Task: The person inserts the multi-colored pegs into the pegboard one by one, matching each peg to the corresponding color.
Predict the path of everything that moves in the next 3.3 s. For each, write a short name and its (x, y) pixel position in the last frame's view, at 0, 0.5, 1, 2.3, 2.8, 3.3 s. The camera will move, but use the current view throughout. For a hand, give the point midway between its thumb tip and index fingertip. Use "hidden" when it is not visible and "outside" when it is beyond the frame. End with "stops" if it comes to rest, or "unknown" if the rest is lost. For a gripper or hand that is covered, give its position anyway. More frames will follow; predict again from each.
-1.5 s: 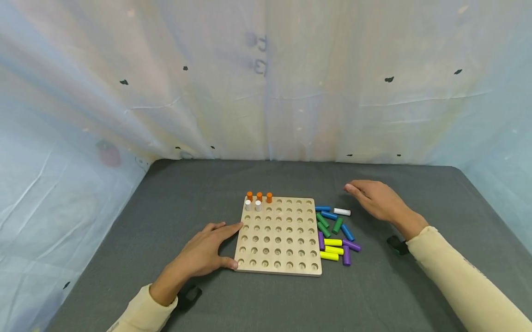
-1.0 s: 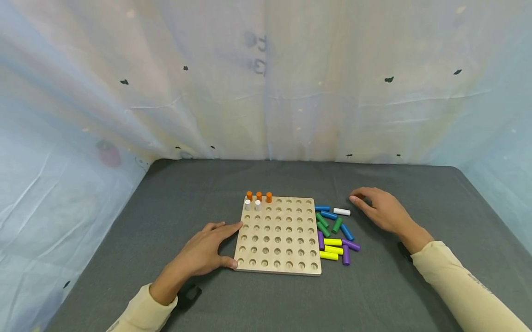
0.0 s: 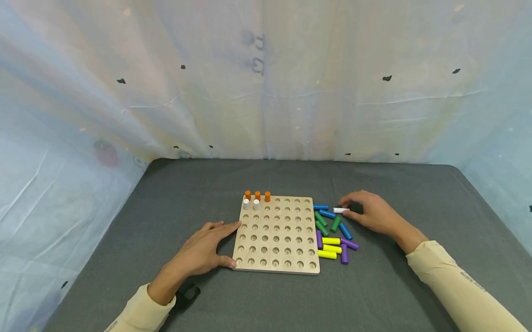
white peg: (341, 210) (342, 210) (341, 203) (334, 201) (310, 200) (285, 197)
right hand: (339, 210) (334, 210) (336, 206) (331, 201) (306, 201) (280, 199)

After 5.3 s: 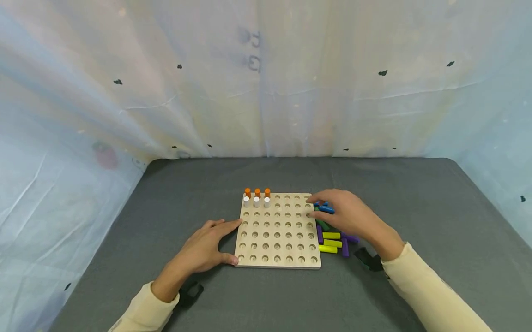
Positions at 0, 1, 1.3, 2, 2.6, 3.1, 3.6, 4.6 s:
purple peg: (350, 238) (350, 238) (349, 237) (348, 231) (345, 223) (344, 230) (344, 231) (277, 209)
right hand: (306, 210) (344, 237) (341, 239) (341, 232) (341, 226) (338, 231) (339, 232) (271, 210)

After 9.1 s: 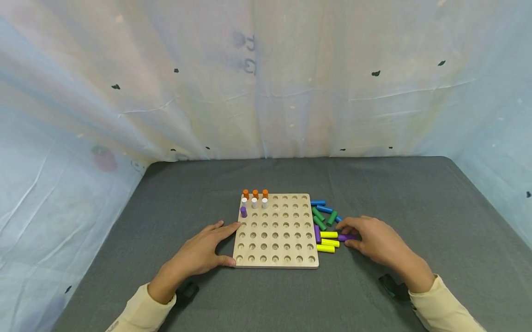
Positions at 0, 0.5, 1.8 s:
purple peg: (345, 238) (344, 232) (320, 212)
right hand: (338, 239) (340, 233) (315, 216)

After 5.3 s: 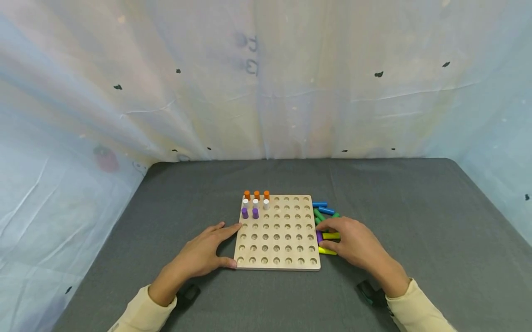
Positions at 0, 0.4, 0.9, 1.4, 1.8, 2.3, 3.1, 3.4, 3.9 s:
purple peg: (319, 236) (320, 236) (320, 234) (322, 233) (323, 232) (324, 233) (325, 224) (324, 228) (296, 212)
right hand: (315, 239) (315, 238) (316, 237) (317, 236) (319, 235) (318, 234) (321, 228) (318, 231) (290, 215)

